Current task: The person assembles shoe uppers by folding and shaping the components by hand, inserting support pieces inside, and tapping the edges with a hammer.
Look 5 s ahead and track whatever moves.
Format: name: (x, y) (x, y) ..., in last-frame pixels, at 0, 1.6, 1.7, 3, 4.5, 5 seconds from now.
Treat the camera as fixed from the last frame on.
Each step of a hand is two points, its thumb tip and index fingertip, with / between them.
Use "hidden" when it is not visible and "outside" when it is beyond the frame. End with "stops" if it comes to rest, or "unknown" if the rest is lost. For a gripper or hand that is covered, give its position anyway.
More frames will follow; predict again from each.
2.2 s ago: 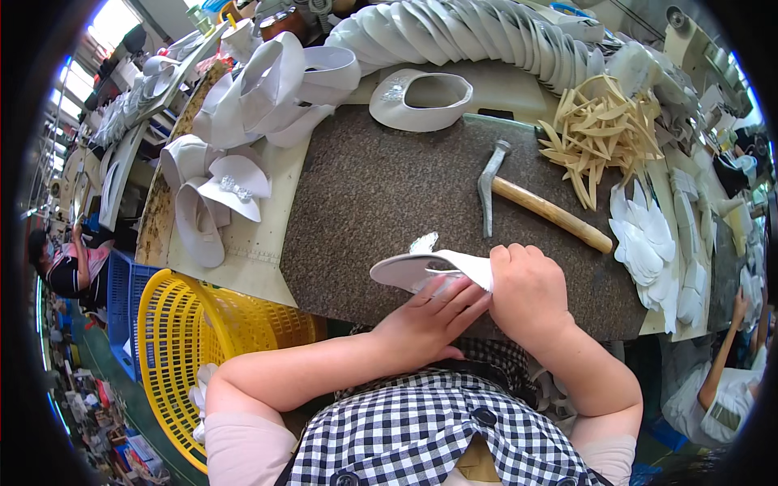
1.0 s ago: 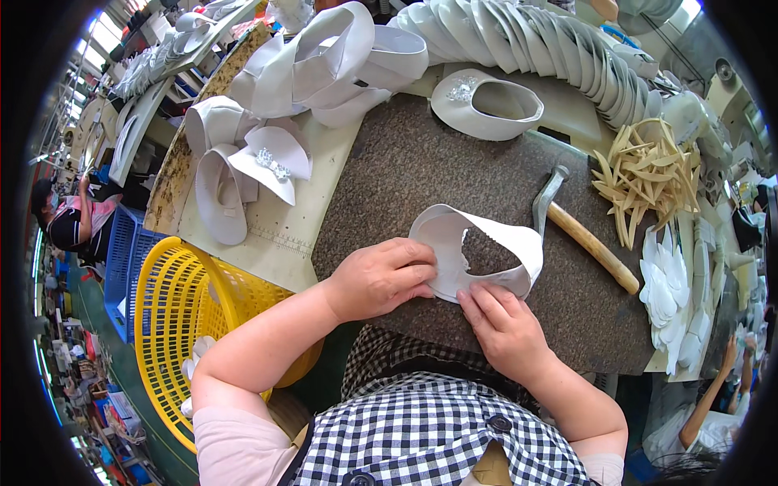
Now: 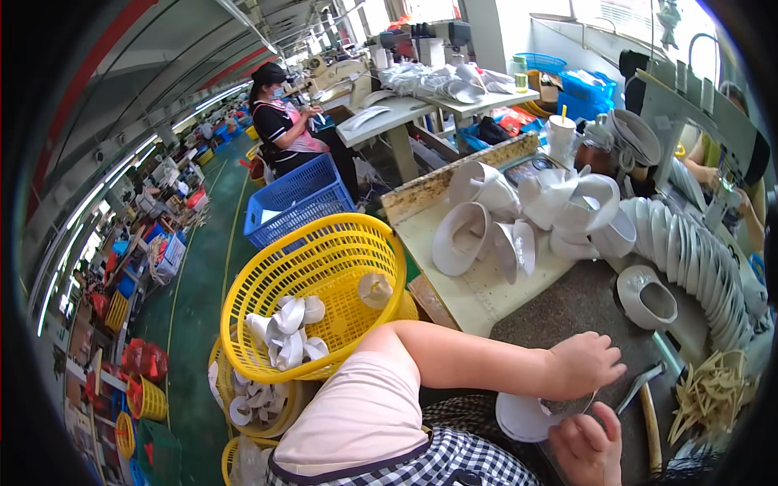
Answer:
white shoe upper with beaded bow: (535, 413) (580, 358) (581, 357) (586, 344) (604, 342) (602, 338)
left hand: (591, 380)/(613, 370) (541, 355)/(546, 347) (544, 354)/(547, 347) (545, 349)/(550, 345) (558, 343)/(558, 343) (558, 341)/(560, 340)
right hand: (561, 439)/(558, 426) (548, 376)/(568, 356) (549, 374)/(568, 354) (556, 362)/(560, 355) (573, 351)/(575, 347) (572, 353)/(575, 349)

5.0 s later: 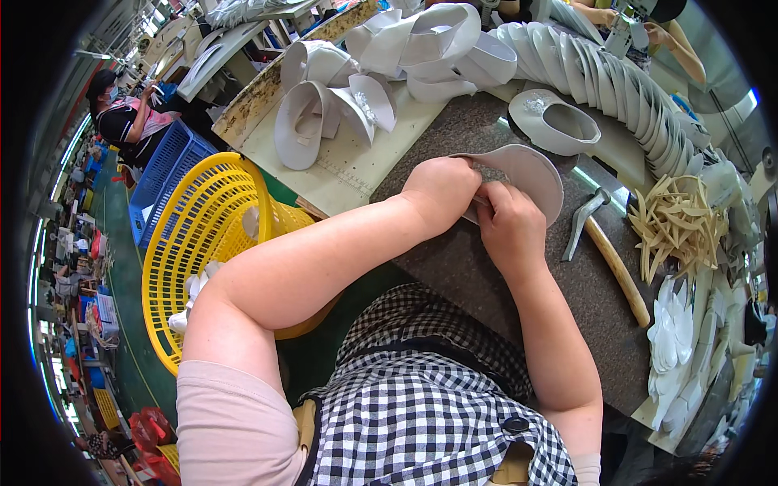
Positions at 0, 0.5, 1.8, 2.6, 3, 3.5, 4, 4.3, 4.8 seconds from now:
white shoe upper with beaded bow: (513, 176) (492, 207) (483, 208) (467, 197) (467, 193) (466, 194) (462, 210) (492, 213) (501, 206)
left hand: (459, 194)/(462, 193) (448, 220)/(451, 211) (416, 223)/(425, 210) (408, 219)/(420, 203) (408, 212)/(417, 199) (390, 216)/(403, 206) (404, 225)/(431, 204) (426, 242)/(439, 228) (455, 251)/(469, 229)
right hand: (482, 203)/(484, 197) (479, 237)/(479, 215) (449, 239)/(448, 214) (441, 234)/(440, 202) (438, 236)/(440, 207) (438, 230)/(438, 200) (448, 257)/(449, 235) (467, 265)/(469, 244) (504, 268)/(498, 241)

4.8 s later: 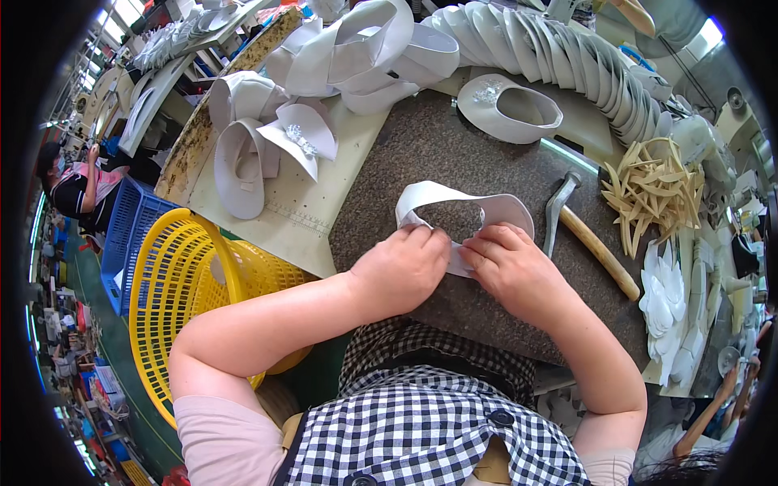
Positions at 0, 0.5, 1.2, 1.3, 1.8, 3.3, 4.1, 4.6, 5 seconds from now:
white shoe upper with beaded bow: (468, 213) (457, 226) (448, 240) (448, 239) (455, 238) (445, 251) (446, 264) (461, 298) (469, 299)
left hand: (429, 270)/(438, 244) (427, 276)/(443, 248) (415, 280)/(414, 245) (410, 282)/(413, 249) (426, 303)/(447, 268) (443, 312)/(455, 290) (436, 355)/(465, 329) (450, 255)/(449, 260) (446, 262)/(452, 259)
right hand: (483, 277)/(471, 250) (466, 285)/(468, 270) (463, 311)/(458, 282) (462, 310)/(458, 280) (477, 307)/(473, 282) (478, 249)/(485, 237) (471, 253)/(488, 241) (475, 253)/(484, 244) (484, 254)/(487, 248)

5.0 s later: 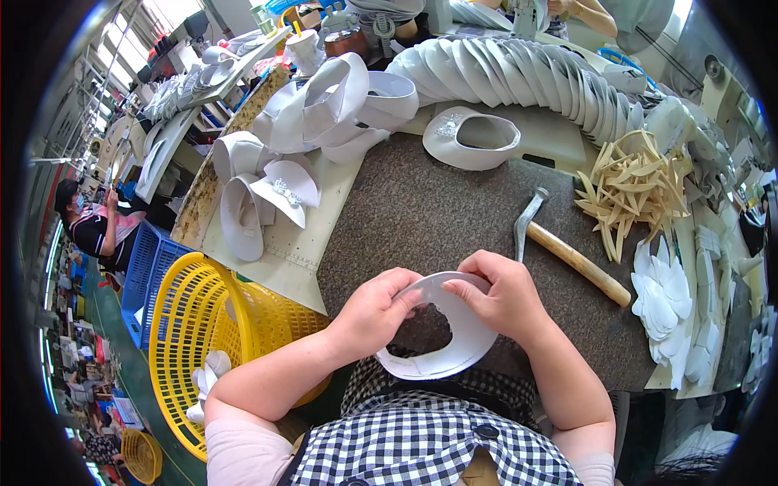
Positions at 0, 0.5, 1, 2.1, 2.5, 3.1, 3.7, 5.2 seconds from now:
white shoe upper with beaded bow: (444, 322) (454, 274) (469, 261) (361, 232) (381, 261) (384, 258) (431, 284) (428, 290)
left hand: (418, 288)/(427, 285) (424, 243)/(423, 246) (458, 238)/(460, 225) (373, 285)/(376, 273) (378, 317)/(382, 301) (400, 322)/(394, 287) (434, 304)/(444, 290) (440, 311)/(441, 295)
right hand: (454, 278)/(459, 273) (478, 258)/(481, 253) (475, 265)/(478, 246) (437, 271)/(429, 252) (422, 281)/(394, 261) (416, 317)/(405, 279) (472, 294)/(475, 274) (467, 295)/(473, 275)

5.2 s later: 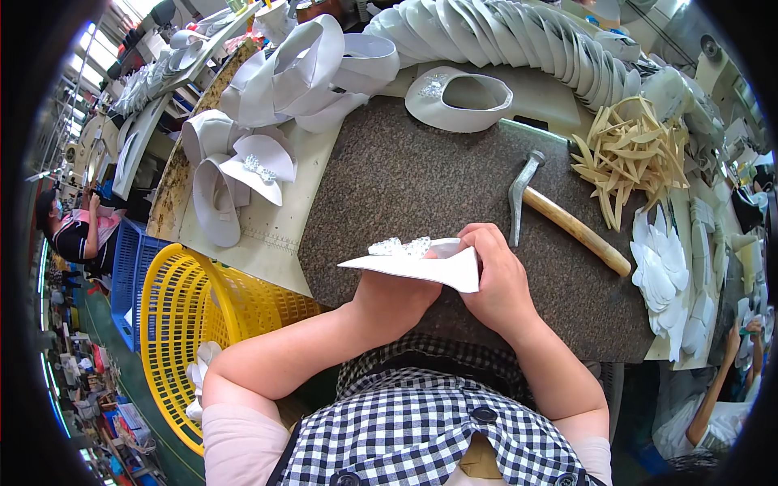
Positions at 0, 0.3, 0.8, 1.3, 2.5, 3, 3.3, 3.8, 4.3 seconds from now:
white shoe upper with beaded bow: (417, 264) (414, 264) (413, 260) (413, 265) (437, 244) (440, 246) (438, 242) (442, 243) (459, 205)
left hand: (431, 285)/(432, 268) (426, 284)/(428, 264) (421, 284)/(426, 264) (424, 285)/(436, 262) (425, 293)/(436, 275) (432, 292)/(439, 273) (443, 285)/(441, 274) (436, 290)/(436, 277) (465, 265)/(460, 253)
right hand: (459, 267)/(465, 246) (459, 266)/(465, 245) (459, 266)/(466, 246) (461, 266)/(466, 244) (468, 287)/(465, 265) (465, 286)/(465, 275) (464, 283)/(466, 274) (466, 287)/(467, 278) (486, 276)/(479, 263)

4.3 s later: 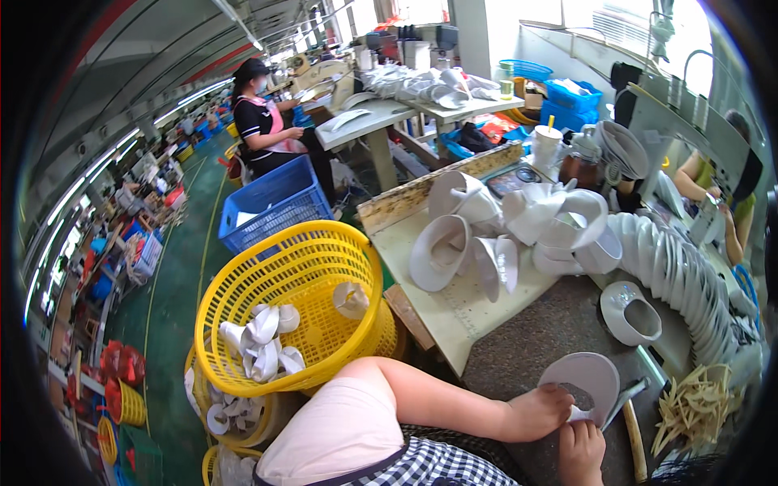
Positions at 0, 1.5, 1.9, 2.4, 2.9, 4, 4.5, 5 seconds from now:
white shoe upper with beaded bow: (581, 383) (562, 387) (562, 364) (559, 370) (559, 368) (578, 358) (514, 375) (498, 393)
hammer with wooden handle: (632, 423) (632, 423) (632, 423) (595, 442) (585, 408) (594, 419) (566, 424) (550, 440)
left hand: (554, 424)/(558, 414) (555, 395)/(544, 389) (560, 356)/(553, 354) (564, 352)/(556, 351) (562, 351)/(548, 354) (578, 348)/(569, 347) (480, 384)/(482, 376) (456, 415)/(468, 409)
right hand: (559, 439)/(563, 428) (513, 435)/(516, 425) (568, 427)/(578, 400) (578, 432)/(587, 419) (561, 408)/(571, 403) (576, 416)/(582, 410) (544, 419)/(550, 415) (534, 439)/(539, 428)

